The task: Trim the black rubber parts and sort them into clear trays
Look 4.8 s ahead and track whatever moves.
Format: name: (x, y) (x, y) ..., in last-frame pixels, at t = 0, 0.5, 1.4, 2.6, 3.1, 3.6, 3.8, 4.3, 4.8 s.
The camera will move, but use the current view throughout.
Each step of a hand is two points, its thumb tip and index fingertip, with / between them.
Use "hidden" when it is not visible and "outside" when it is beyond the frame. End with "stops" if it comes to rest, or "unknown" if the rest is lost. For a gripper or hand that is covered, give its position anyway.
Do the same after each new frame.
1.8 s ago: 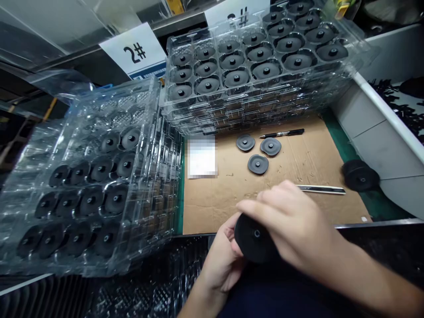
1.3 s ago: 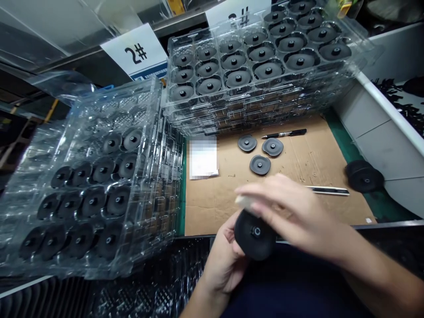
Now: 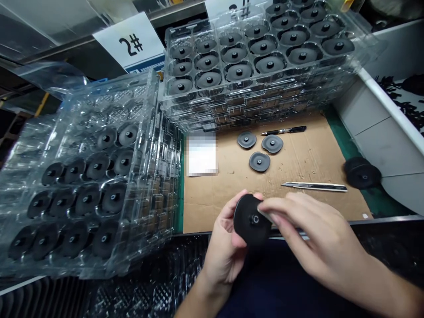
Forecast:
black rubber disc: (252, 220) (252, 235) (242, 219) (241, 211) (254, 229) (248, 246) (238, 233) (234, 212) (238, 215)
cream wedge sponge: (264, 212) (255, 214) (241, 217) (229, 223) (260, 215) (260, 202) (260, 199) (216, 224) (258, 206)
left hand: (244, 238)/(244, 196) (237, 238)/(255, 206) (237, 232)/(236, 200) (235, 220)/(237, 194) (244, 246)/(248, 202) (241, 242)/(251, 215) (233, 237)/(242, 207) (230, 231)/(228, 196) (229, 231)/(231, 195)
right hand: (275, 225)/(257, 216) (259, 217)/(240, 217) (269, 222)/(246, 220) (248, 233)/(232, 221) (273, 231)/(254, 222) (251, 223)/(232, 220) (261, 200)/(252, 195) (242, 234)/(222, 218) (268, 220)/(252, 207)

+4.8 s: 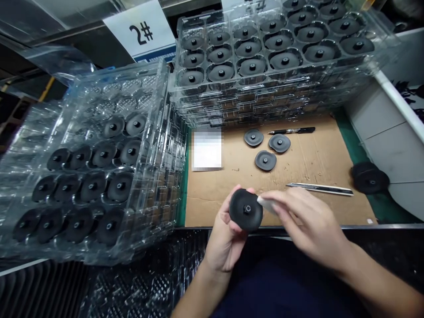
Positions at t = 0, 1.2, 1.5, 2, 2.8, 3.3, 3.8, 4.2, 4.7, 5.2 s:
black rubber disc: (246, 210) (243, 220) (258, 213) (259, 209) (241, 204) (240, 204) (260, 210) (262, 214) (266, 216) (266, 213)
silver utility knife: (320, 189) (320, 189) (320, 189) (320, 189) (291, 218) (293, 216) (303, 221) (315, 219) (304, 220) (315, 218)
left hand: (238, 225)/(238, 191) (215, 211)/(253, 196) (268, 236)/(235, 191) (274, 228)/(234, 186) (256, 215)/(220, 195) (256, 215)/(219, 194) (272, 225)/(247, 197) (276, 231)/(248, 192) (272, 227)/(262, 197) (276, 229)/(261, 193)
right hand: (276, 217)/(260, 204) (262, 208)/(252, 197) (272, 201)/(263, 190) (300, 187)/(299, 184) (285, 222)/(270, 207) (288, 224)/(275, 211) (280, 222)/(274, 220) (289, 219)/(285, 221) (285, 221)/(281, 226) (291, 218)/(283, 216)

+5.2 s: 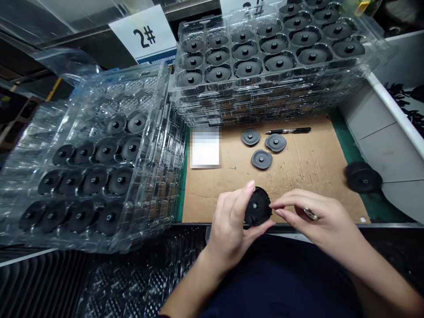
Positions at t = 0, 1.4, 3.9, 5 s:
black rubber disc: (257, 207) (265, 214) hidden hidden
silver utility knife: (303, 212) (310, 218) (309, 188) (309, 188)
left hand: (267, 223)/(251, 186) (282, 235)/(255, 181) unknown
right hand: (281, 212)/(273, 210) (295, 220)/(299, 224) outside outside

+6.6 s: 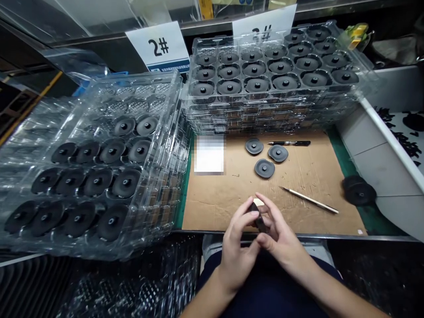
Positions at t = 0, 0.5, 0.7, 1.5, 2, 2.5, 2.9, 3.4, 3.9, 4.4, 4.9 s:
black rubber disc: (258, 219) (236, 213) (238, 212) (264, 219) (266, 227) (269, 234) (273, 230) (263, 225) (253, 220) (255, 213) (252, 213)
cream wedge sponge: (258, 202) (259, 208) (259, 211) (260, 231) (272, 207) (281, 189) (293, 207) (284, 201) (274, 194) (283, 198) (252, 228)
left hand: (260, 238)/(254, 214) (227, 217)/(228, 197) (231, 218)/(230, 196) (270, 240)/(262, 197) unknown
right hand: (261, 238)/(257, 197) (251, 211)/(246, 207) (252, 220)/(246, 217) (274, 237)/(257, 224) (287, 242)/(264, 231) (287, 197)/(275, 187) (296, 210)/(287, 201) (283, 226)/(261, 223) (278, 200)/(266, 192) (280, 208)/(272, 190) (270, 236)/(254, 224)

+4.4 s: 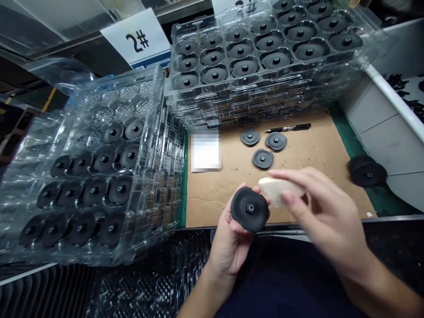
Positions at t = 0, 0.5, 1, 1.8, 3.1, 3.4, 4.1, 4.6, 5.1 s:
black rubber disc: (250, 209) (245, 211) (254, 225) (254, 236) (235, 214) (239, 212) (239, 224) (245, 226) (255, 221)
cream wedge sponge: (280, 190) (247, 226) (284, 195) hidden hidden (231, 211) (283, 188) hidden hidden
left hand: (239, 223)/(244, 189) (247, 226)/(242, 185) (238, 236)/(257, 198) (243, 229)/(255, 207) (221, 222)/(231, 193) (239, 224)/(233, 190) (226, 241)/(233, 196) (215, 222)/(251, 200) (269, 238)/(229, 208)
right hand: (276, 202)/(266, 184) (265, 234)/(246, 223) (285, 194)/(275, 185) (260, 218)/(242, 217) (251, 207)/(246, 206) (258, 218)/(242, 204) (278, 196)/(267, 186) (264, 199)/(256, 194) (275, 206)/(267, 199)

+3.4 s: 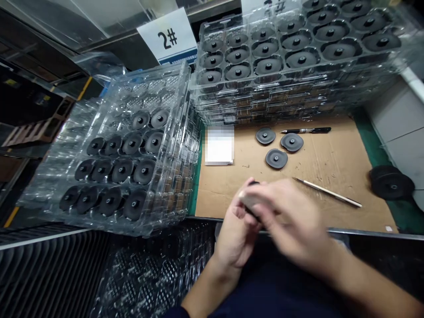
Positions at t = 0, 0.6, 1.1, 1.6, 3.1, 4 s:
black rubber disc: (252, 201) (254, 209) (259, 213) (267, 211) (166, 284) (166, 284)
cream wedge sponge: (246, 198) (298, 185) hidden hidden (264, 203) (268, 209)
left hand: (253, 212)/(247, 182) (242, 222)/(248, 186) (230, 206)/(266, 191) (279, 232)/(245, 194) (161, 283)/(156, 277) outside/(137, 308)
right hand: (272, 207)/(258, 192) (292, 193)/(282, 182) (276, 196)/(267, 190) (286, 203)/(279, 196) (262, 210)/(263, 196) (264, 216)/(262, 200)

